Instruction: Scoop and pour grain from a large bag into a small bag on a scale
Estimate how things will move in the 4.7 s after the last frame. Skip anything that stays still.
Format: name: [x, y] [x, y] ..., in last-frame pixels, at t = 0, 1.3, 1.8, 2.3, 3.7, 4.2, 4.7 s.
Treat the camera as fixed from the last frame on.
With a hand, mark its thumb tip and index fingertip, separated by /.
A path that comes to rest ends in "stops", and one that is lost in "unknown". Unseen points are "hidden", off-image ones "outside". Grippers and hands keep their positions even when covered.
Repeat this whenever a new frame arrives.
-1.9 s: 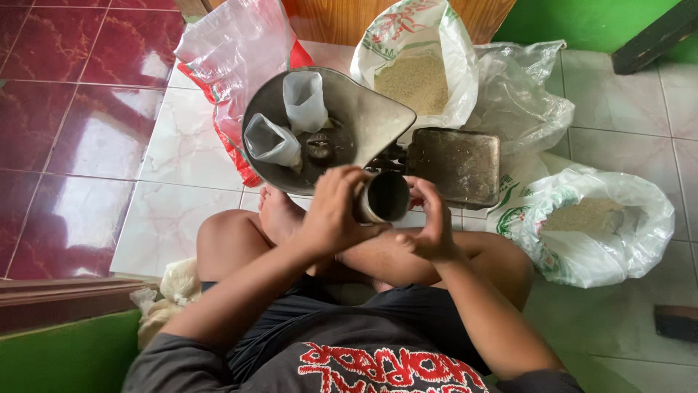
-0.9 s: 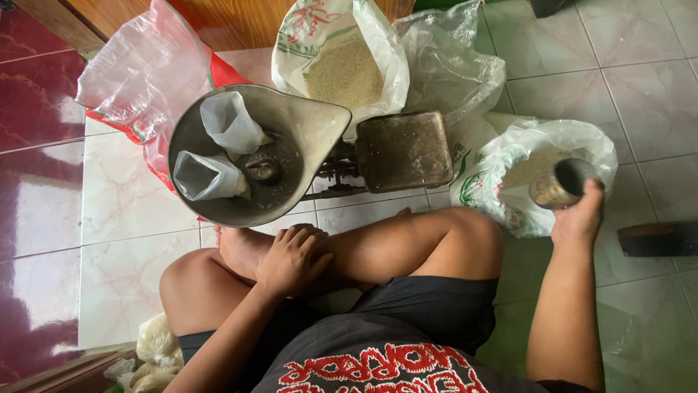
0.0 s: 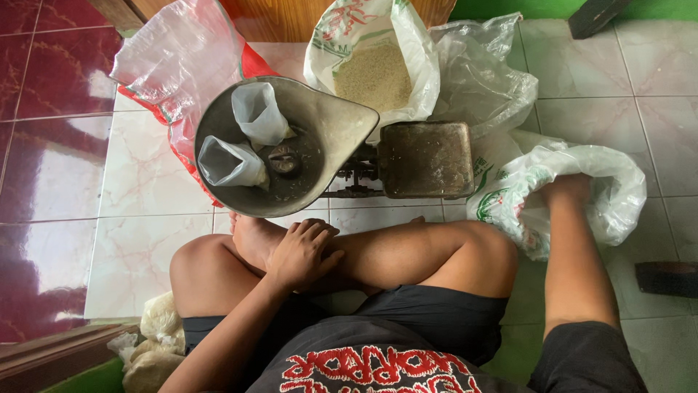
metal scoop cup: hidden [433, 279] [384, 241] [365, 242] [200, 163] [211, 161] [216, 170]
left hand: [340, 254]/[335, 234] [338, 254]/[334, 237] [340, 254]/[330, 242] [372, 283]/[350, 218] [186, 163]/[194, 139] [195, 157]/[207, 142] [227, 202]/[194, 141]
right hand: [528, 186]/[546, 171] [439, 258]/[402, 239] [393, 219]/[370, 217] [371, 224]/[353, 214] [383, 220]/[367, 211] [382, 224]/[366, 214] [380, 226]/[365, 213]

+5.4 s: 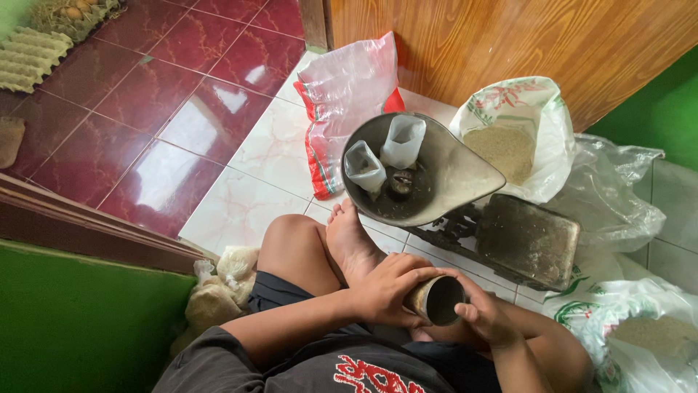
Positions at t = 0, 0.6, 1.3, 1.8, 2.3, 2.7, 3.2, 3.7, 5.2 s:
metal scoop cup: [436, 300] [566, 211] [506, 142] [511, 147] [492, 270] [458, 282] [456, 282] [455, 285] [431, 225]
left hand: [432, 323]/[441, 273] [400, 267]/[399, 253] [392, 254]/[393, 249] [393, 259]/[382, 255] [395, 261]/[389, 255] [375, 244]/[377, 223] [345, 205]/[333, 201] [354, 211]/[341, 217] [431, 257]/[424, 192]
right hand: [456, 305]/[435, 267] [599, 219]/[596, 204] [494, 154]/[517, 135] [528, 137]/[518, 145] [543, 266]/[511, 255] [488, 271]/[465, 267] [484, 271]/[458, 265] [486, 273]/[458, 267] [488, 287]/[447, 245]

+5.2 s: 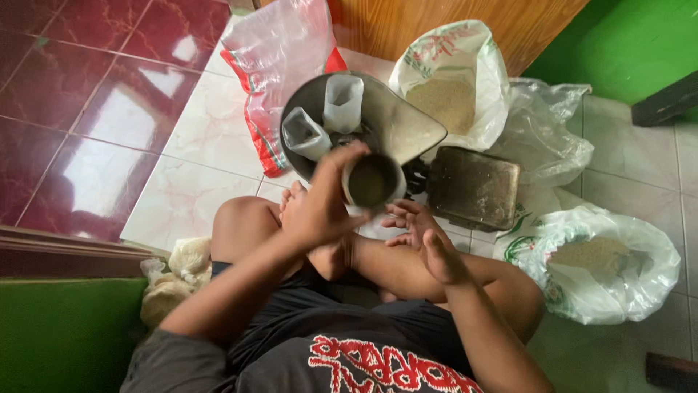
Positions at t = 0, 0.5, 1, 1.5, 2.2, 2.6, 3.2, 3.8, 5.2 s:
metal scoop cup: [372, 182] [328, 66] [338, 77] [345, 72] [411, 195] [430, 202] [425, 200] [422, 201] [420, 203]
small clear plastic bag: [342, 104] [342, 104] [342, 104] [342, 104] [342, 104] [342, 104] [354, 112] [362, 102] [357, 113]
left hand: [376, 214]/[360, 150] [320, 83]/[323, 41] [328, 75]/[347, 59] [338, 66]/[355, 65] [401, 228]/[409, 168] [392, 175]/[393, 136] [354, 93]/[345, 98] [367, 95]/[344, 105] [354, 115]/[342, 84]
right hand: [434, 234]/[396, 201] [389, 237]/[388, 227] [391, 237]/[389, 226] [390, 237]/[388, 226] [422, 233]/[410, 210] [453, 211]/[434, 198] [445, 210]/[434, 190] [440, 211]/[429, 191] [436, 213]/[428, 194]

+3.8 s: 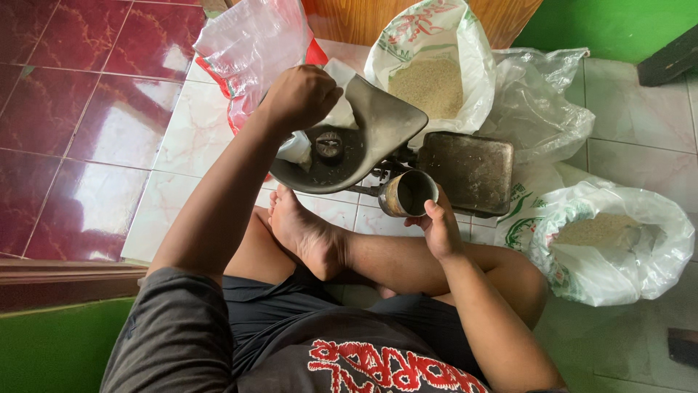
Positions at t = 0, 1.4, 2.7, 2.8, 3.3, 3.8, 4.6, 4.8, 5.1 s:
metal scoop cup: [408, 194] [406, 197] [418, 95] [429, 82] [409, 113] [415, 97] stops
left hand: [339, 89]/[317, 102] [325, 113]/[308, 81] [243, 201]/[241, 197] [243, 200]/[242, 196] [245, 200]/[243, 197] [244, 201]/[243, 196] [246, 199]/[243, 196] [246, 199]/[244, 195] [242, 198]/[240, 189]
right hand: [427, 203]/[416, 182] [424, 205]/[415, 185] [410, 102]/[428, 79] [420, 94]/[439, 65] [407, 122]/[405, 103] [420, 84]/[427, 84] [414, 85]/[428, 84] [416, 78]/[430, 75] [430, 100]/[434, 86]

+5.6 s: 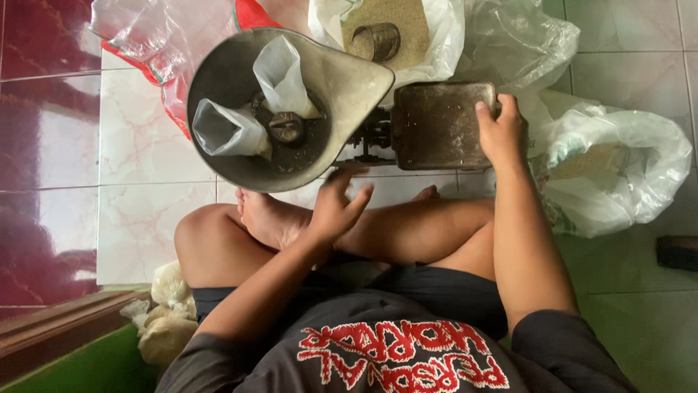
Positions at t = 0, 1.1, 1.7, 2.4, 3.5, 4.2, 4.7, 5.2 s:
metal scoop cup: [374, 43] [374, 43] [374, 43] [374, 43] [370, 46] [382, 13] [384, 26] [388, 26]
left hand: [370, 186]/[368, 168] [374, 193]/[374, 152] [376, 194]/[373, 152] [377, 193]/[373, 152] [379, 191]/[371, 148] [370, 178]/[362, 123] [373, 186]/[368, 149] [370, 190]/[365, 151]
right hand: [479, 103]/[495, 96] [487, 114]/[470, 108] [476, 118]/[460, 116] [474, 117]/[463, 118] [378, 41]/[386, 26] [379, 34]/[382, 2] [377, 50]/[382, 5] [383, 48]/[389, 12]

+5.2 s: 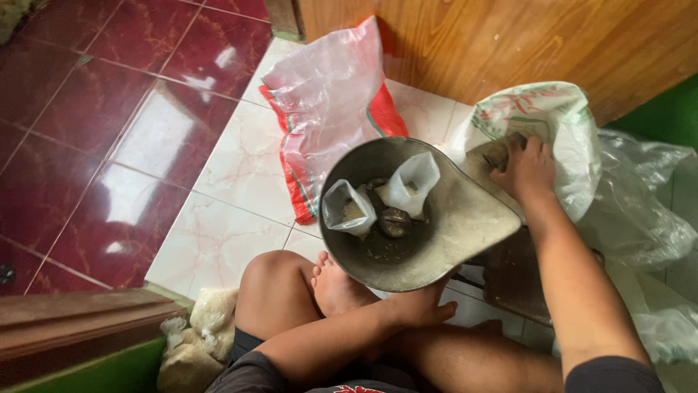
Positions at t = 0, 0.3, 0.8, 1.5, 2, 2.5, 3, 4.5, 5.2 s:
metal scoop cup: [502, 153] [502, 155] [512, 141] [544, 158] [486, 323] [422, 351] [310, 244] [323, 202] [322, 200]
left hand: [453, 308]/[458, 265] [463, 304]/[467, 258] [471, 293]/[472, 245] [459, 303]/[464, 261] [459, 362]/[458, 298] [434, 387]/[420, 310] [338, 257]/[283, 225] [307, 212]/[321, 182] [305, 212]/[325, 182]
right hand: [495, 172]/[512, 145] [496, 168]/[515, 147] [505, 152]/[523, 132] [572, 158]/[552, 164] [520, 328]/[498, 303] [481, 331]/[447, 305] [469, 332]/[443, 307] [453, 337]/[438, 312] [452, 339]/[438, 313]

